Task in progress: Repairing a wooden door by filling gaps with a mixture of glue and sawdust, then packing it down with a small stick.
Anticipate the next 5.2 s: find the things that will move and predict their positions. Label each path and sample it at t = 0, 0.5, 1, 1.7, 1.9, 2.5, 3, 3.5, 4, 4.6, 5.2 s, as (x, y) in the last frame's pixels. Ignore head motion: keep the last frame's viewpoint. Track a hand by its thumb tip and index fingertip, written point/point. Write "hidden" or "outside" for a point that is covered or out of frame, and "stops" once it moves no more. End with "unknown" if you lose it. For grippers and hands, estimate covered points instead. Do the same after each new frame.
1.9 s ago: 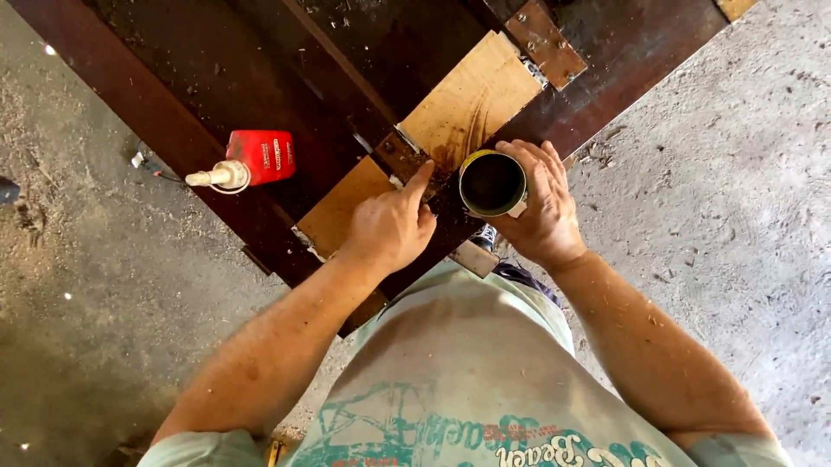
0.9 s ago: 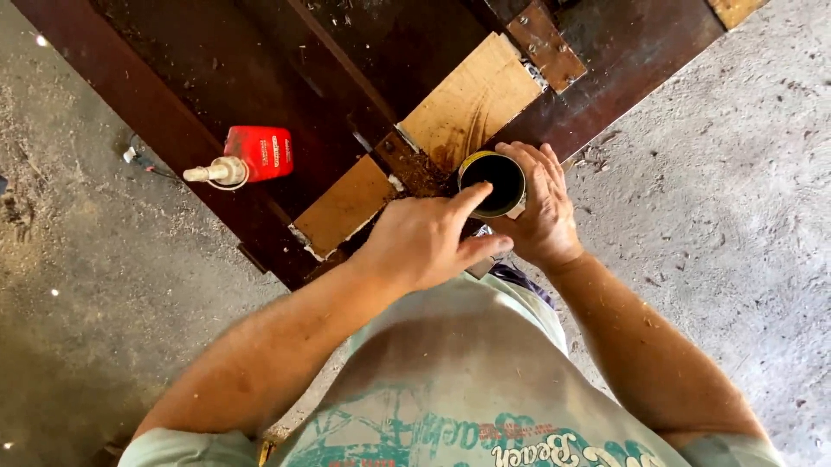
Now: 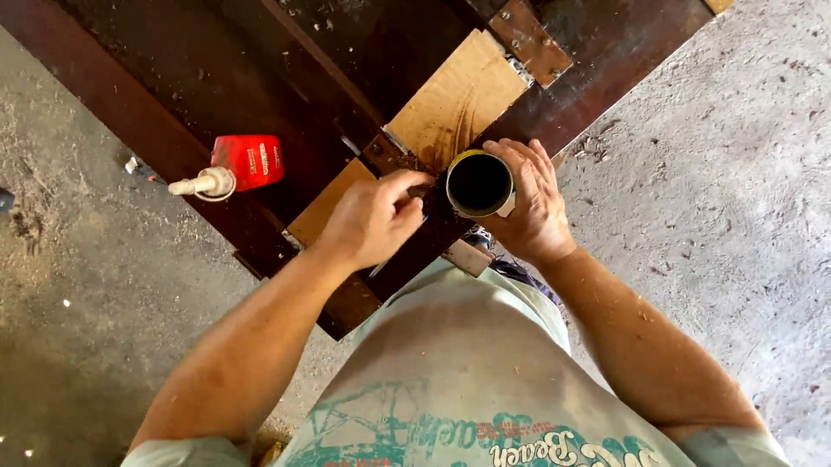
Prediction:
left hand: (416, 202)/(424, 182) (404, 192)/(414, 164) (491, 224)/(472, 180) (427, 206)/(437, 173) (403, 193)/(412, 162) (400, 193)/(409, 161) (407, 200)/(414, 169) (411, 206)/(423, 174) (408, 207)/(427, 174) (405, 196)/(414, 166) (407, 200)/(419, 173)

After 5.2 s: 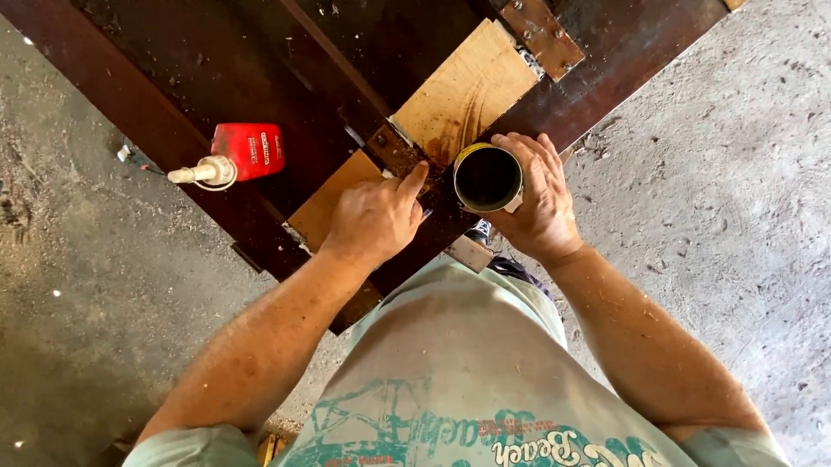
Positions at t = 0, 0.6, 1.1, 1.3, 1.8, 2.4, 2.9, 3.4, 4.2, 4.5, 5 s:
left hand: (412, 194)/(423, 166) (478, 220)/(462, 178) (493, 218)/(463, 203) (455, 209)/(469, 191) (406, 186)/(417, 151) (407, 190)/(417, 160) (416, 206)/(437, 158) (413, 197)/(425, 166) (408, 191)/(418, 161) (403, 192)/(421, 164) (408, 196)/(427, 166)

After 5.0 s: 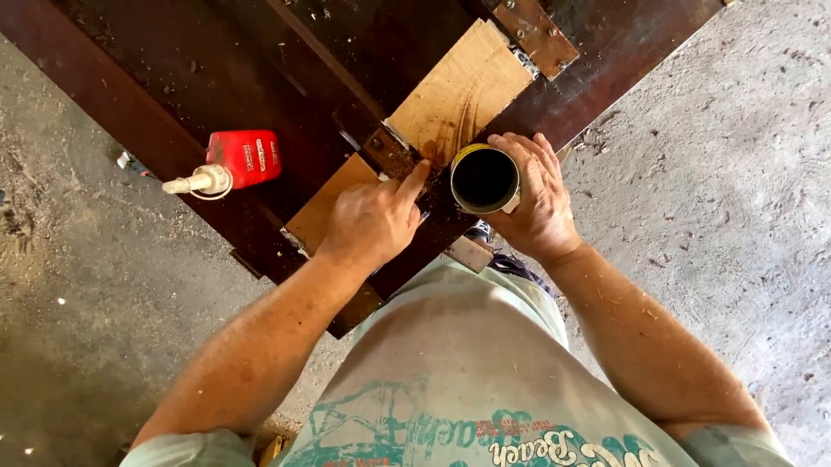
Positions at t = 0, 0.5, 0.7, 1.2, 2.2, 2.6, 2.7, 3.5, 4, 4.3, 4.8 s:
left hand: (405, 198)/(423, 168) (404, 195)/(424, 171) (407, 201)/(422, 175) (409, 200)/(426, 175) (398, 210)/(411, 170) (414, 196)/(423, 158) (404, 203)/(417, 170) (401, 207)/(404, 175) (405, 210)/(415, 178) (410, 212)/(420, 188) (400, 192)/(393, 152)

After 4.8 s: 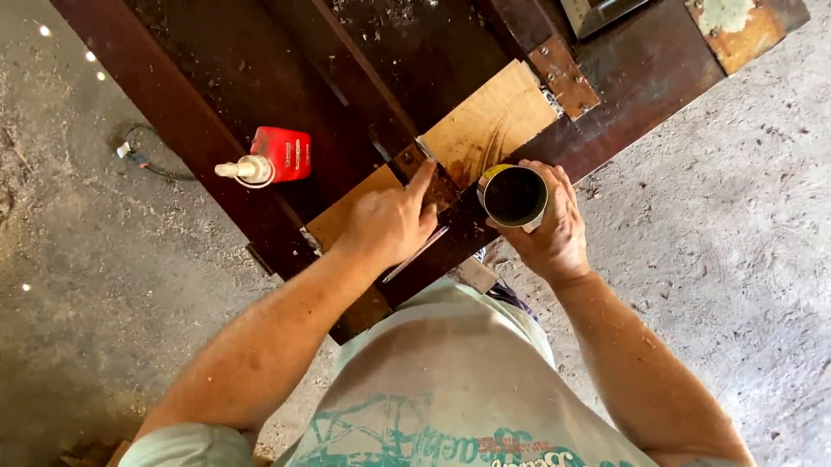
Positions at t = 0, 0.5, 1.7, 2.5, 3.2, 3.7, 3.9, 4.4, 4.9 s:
open tin can with yellow label: (512, 195) (511, 194) (498, 199) (339, 155) (288, 129) stops
red glue bottle: (275, 157) (275, 157) (275, 157) (193, 357) (242, 376) (304, 365) (338, 335) (338, 281) (341, 283)
small white glue bottle cap: (222, 170) (222, 170) (222, 170) (138, 404) (205, 375) (310, 376) (366, 336) (459, 244) (531, 172)
left hand: (429, 204)/(426, 167) (439, 216)/(435, 182) (301, 191)/(218, 150) (215, 364)/(166, 345) (246, 397)/(238, 348) (302, 400)/(325, 351) (334, 363)/(345, 310) (345, 319)/(334, 274) (344, 322)/(332, 259)
right hand: (485, 219)/(529, 168) (485, 219)/(529, 168) (485, 248)/(564, 200) (308, 198)/(295, 113) (242, 271)/(260, 279) (325, 379)/(344, 373) (381, 334)/(398, 321) (496, 194)/(492, 179) (525, 181)/(547, 153)

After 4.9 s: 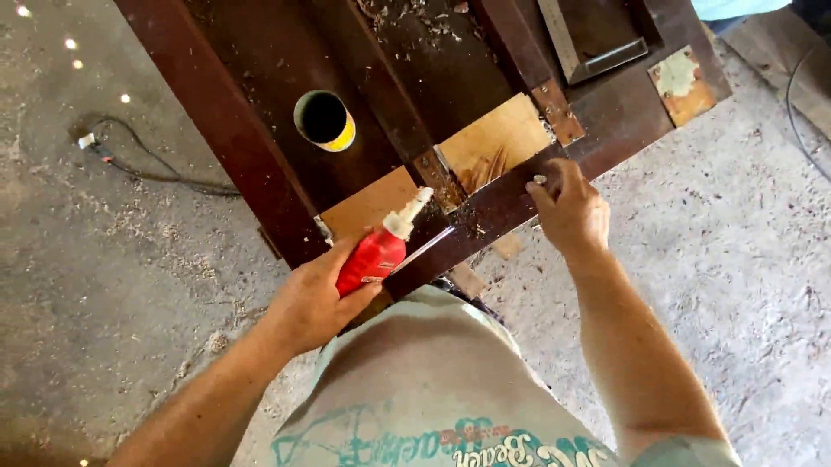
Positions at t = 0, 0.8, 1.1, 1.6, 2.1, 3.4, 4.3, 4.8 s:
red glue bottle: (377, 254) (475, 169) (475, 172) (479, 165) (478, 168) (478, 172) (475, 170) (470, 161)
left hand: (380, 287)/(368, 233) (465, 209)/(454, 131) (472, 205)/(460, 167) (466, 197)/(461, 160) (461, 196)/(459, 167) (463, 194)/(459, 170) (460, 193)/(458, 168) (452, 183)/(449, 165)
right hand: (528, 190)/(547, 169) (455, 209)/(459, 174) (465, 201)/(462, 166) (470, 193)/(467, 157) (475, 195)/(468, 160) (474, 195)/(471, 156) (470, 191)/(469, 156) (460, 183)/(460, 146)

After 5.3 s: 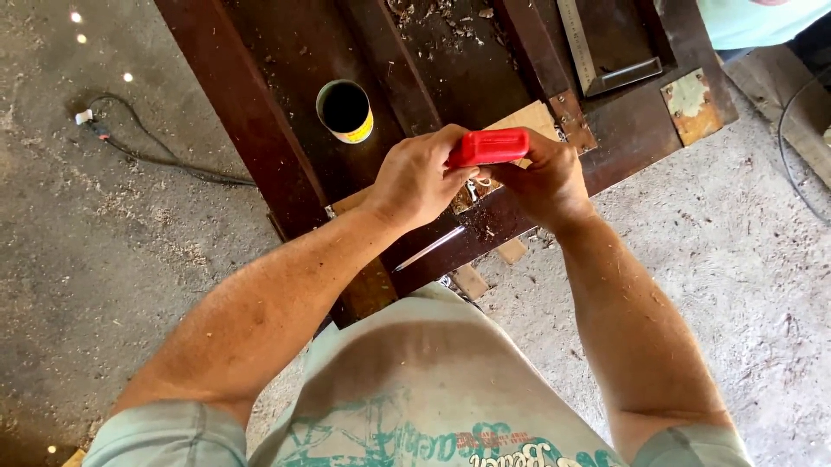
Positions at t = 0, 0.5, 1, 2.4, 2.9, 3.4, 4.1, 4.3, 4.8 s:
red glue bottle: (490, 148) (491, 156) (496, 168) (472, 193) (412, 260) (378, 287) (354, 289) (343, 296) (314, 305)
small white glue bottle cap: hidden hidden hidden hidden (551, 184) (551, 184) (472, 236) (398, 268) (348, 276)
left hand: (471, 169)/(473, 147) (473, 178)/(471, 155) (478, 185)/(479, 163) (460, 208)/(465, 181) (397, 222)/(418, 225) (378, 311)/(410, 264) (355, 315)/(365, 266) (345, 320)/(357, 267) (311, 330)/(325, 277)
right hand: (479, 168)/(481, 134) (480, 177)/(482, 144) (487, 189)/(490, 154) (469, 198)/(464, 177) (417, 269)/(403, 262) (534, 195)/(549, 175) (476, 244)/(473, 227) (414, 279)/(406, 260) (368, 277)/(355, 264)

